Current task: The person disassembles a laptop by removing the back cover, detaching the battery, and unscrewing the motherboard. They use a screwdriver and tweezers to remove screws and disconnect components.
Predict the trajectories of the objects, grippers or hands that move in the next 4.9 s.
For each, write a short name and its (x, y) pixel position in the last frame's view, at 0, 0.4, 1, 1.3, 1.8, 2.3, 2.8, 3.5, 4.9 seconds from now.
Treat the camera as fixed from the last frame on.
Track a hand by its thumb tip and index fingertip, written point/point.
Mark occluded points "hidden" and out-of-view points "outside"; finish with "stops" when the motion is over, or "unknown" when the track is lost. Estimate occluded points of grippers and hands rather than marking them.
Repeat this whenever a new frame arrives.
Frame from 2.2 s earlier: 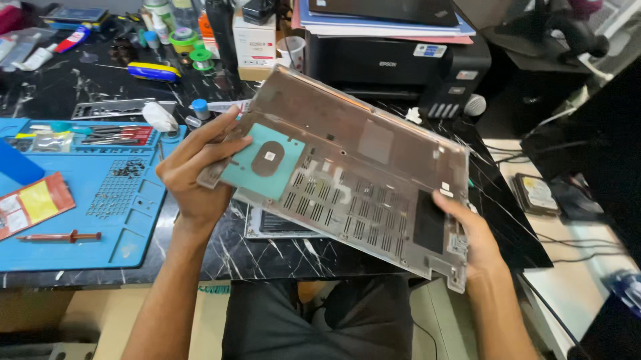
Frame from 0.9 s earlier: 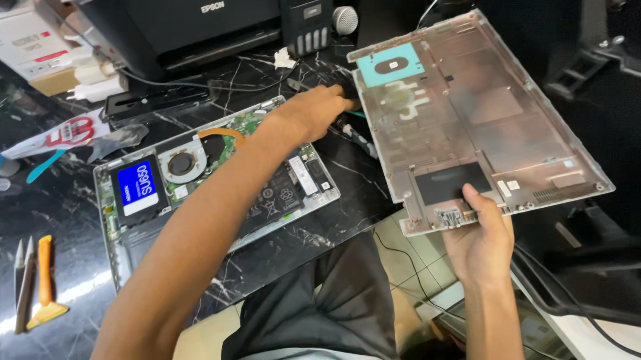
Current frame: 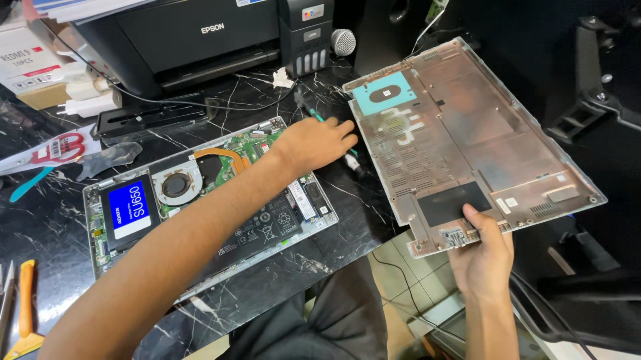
laptop back cover: (466, 148) (473, 155) (395, 154) (388, 157) (377, 150) stops
black and gray screwdriver: (346, 156) (354, 140) (261, 86) (262, 86) (266, 84) (259, 83) (177, 109) (226, 89) (210, 151)
teal toothbrush: (322, 121) (356, 124) (267, 80) (266, 82) (274, 78) (266, 73) (233, 98) (186, 134) (150, 142)
left hand: (335, 148)/(344, 139) (333, 133)/(357, 113) (247, 110)/(255, 94) (242, 99)/(254, 96) (250, 102)/(261, 91) (241, 100)/(253, 84) (168, 131)/(169, 108) (168, 136)/(170, 128) (97, 220)/(93, 178)
right hand: (471, 213)/(474, 220) (477, 215)/(499, 238) (415, 194)/(419, 200) (417, 203)/(454, 182) (418, 208)/(451, 190) (290, 112)/(285, 73) (202, 115)/(170, 96) (239, 93)/(223, 83) (190, 146)/(195, 116)

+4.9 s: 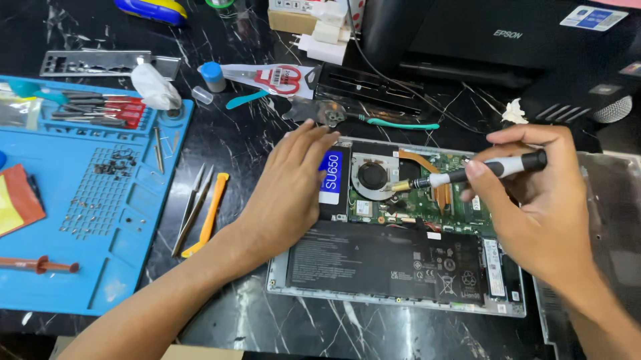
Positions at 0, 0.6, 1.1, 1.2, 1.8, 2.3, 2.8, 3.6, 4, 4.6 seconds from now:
black and gray screwdriver: (469, 174) (457, 161) (506, 190) (513, 195) (496, 219) (359, 180) (242, 166) (248, 176) stops
metal tweezers: (192, 210) (192, 210) (192, 210) (192, 210) (192, 210) (192, 210) (192, 210) (201, 186) (184, 170) (459, 238)
left hand: (313, 174)/(335, 135) (316, 176)/(307, 119) (390, 233)/(388, 189) (400, 243)/(393, 198) (416, 233)/(415, 177) (294, 218)/(307, 204) (231, 226)/(232, 214) (198, 209)/(192, 217) (183, 189)/(179, 186) (464, 246)/(454, 232)
right hand: (471, 166)/(500, 140) (463, 152)/(487, 140) (513, 170)/(537, 170) (524, 176)/(547, 176) (505, 228)/(543, 231) (371, 183)/(383, 159) (228, 168)/(220, 149) (265, 151)/(267, 156) (371, 176)/(366, 166) (482, 282)/(468, 231)

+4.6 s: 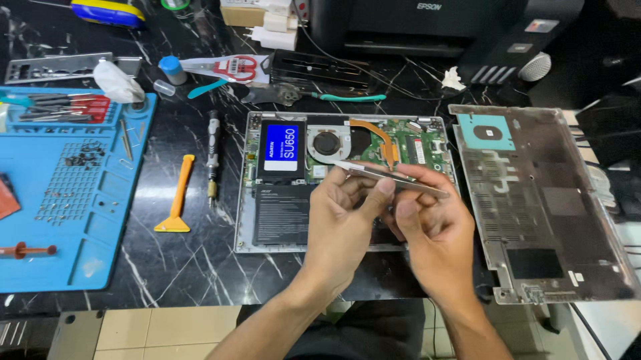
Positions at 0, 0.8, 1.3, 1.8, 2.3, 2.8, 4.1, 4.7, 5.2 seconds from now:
metal tweezers: (391, 178) (578, 261) (587, 261) (578, 246) (435, 157) (431, 156) (449, 176) (440, 179) (442, 178)
left hand: (391, 181)/(384, 172) (484, 287)/(497, 248) (504, 273)/(499, 250) (513, 277)/(501, 248) (369, 200)/(368, 158) (369, 208)/(359, 184) (367, 205)/(372, 191) stops
right hand: (403, 204)/(400, 173) (589, 269)/(588, 249) (599, 274)/(592, 252) (596, 254)/(576, 235) (425, 154)/(418, 150) (407, 166)/(417, 149) (426, 175)/(433, 172) (419, 179)/(423, 172) (423, 177)/(426, 173)

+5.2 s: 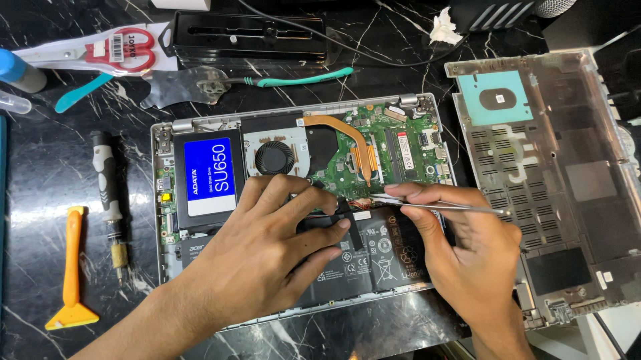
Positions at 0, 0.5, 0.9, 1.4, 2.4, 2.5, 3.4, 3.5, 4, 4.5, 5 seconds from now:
metal tweezers: (439, 206) (441, 208) (447, 198) (435, 207) (432, 206) (438, 204) (432, 203) (428, 204) (425, 214) (443, 202) (440, 207)
left hand: (339, 253)/(343, 230) (340, 251)/(344, 229) (339, 250)/(343, 230) (338, 249)/(344, 231) (339, 250)/(342, 234) (339, 251)/(342, 233) (364, 307)/(344, 233) (363, 306)/(345, 234) (363, 310)/(343, 237) stops
right hand: (411, 207)/(416, 199) (412, 208)/(418, 202) (416, 201)/(428, 196) (403, 212)/(413, 203) (401, 212)/(406, 208) (404, 209)/(412, 205) (403, 208)/(405, 202) (401, 209)/(402, 204) (397, 214)/(394, 207) (413, 206)/(420, 199) (411, 211)/(413, 208)

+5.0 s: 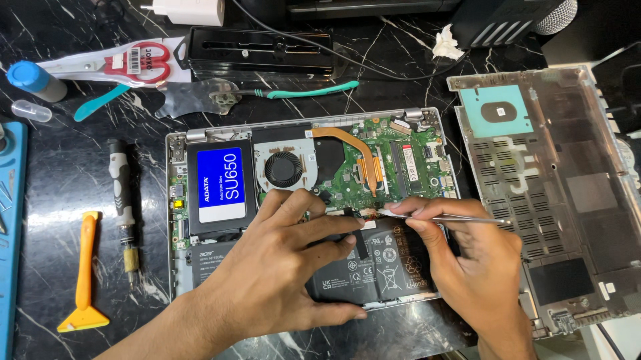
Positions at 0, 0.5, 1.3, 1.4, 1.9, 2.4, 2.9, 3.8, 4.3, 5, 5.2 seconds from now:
metal tweezers: (443, 217) (438, 217) (437, 213) (440, 216) (426, 212) (444, 211) (451, 204) (448, 207) (431, 212) (430, 222) (427, 221)
left hand: (368, 319)/(349, 248) (369, 317)/(349, 247) (368, 321)/(347, 251) (369, 321)/(348, 249) (369, 323)/(346, 251) (369, 316)/(343, 252) (368, 302)/(348, 246) (351, 236)/(346, 239) (350, 243)/(344, 239) (367, 303)/(345, 241) (369, 305)/(347, 242)
right hand: (414, 221)/(417, 218) (415, 223)/(412, 219) (411, 220)/(410, 216) (410, 218)/(410, 218) (395, 216)/(399, 215) (413, 214)/(424, 209) (414, 205)/(418, 199) (412, 205)/(412, 203) (399, 207)/(393, 213) (395, 212)/(390, 215) (397, 216)/(393, 215)

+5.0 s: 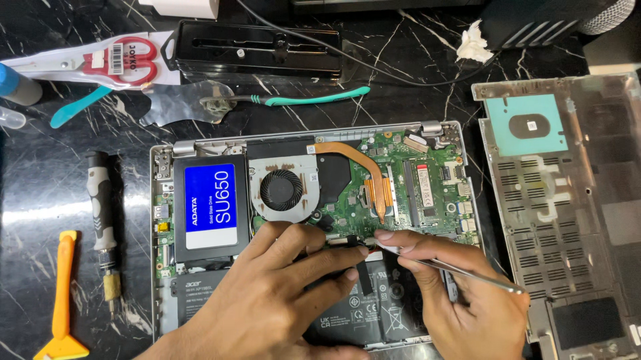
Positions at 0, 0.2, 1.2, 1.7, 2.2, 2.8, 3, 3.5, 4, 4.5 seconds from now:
metal tweezers: (449, 267) (444, 263) (469, 248) (461, 252) (455, 259) (440, 266) (441, 267) (472, 262) (458, 261) (459, 263)
right hand: (407, 250)/(401, 253) (409, 254)/(404, 251) (431, 246)/(436, 241) (423, 252)/(424, 245) (420, 258)/(418, 253) (412, 260)/(403, 258) (413, 262)/(403, 260) (431, 259)/(432, 258) (423, 257)/(423, 259) (426, 262)/(426, 261)

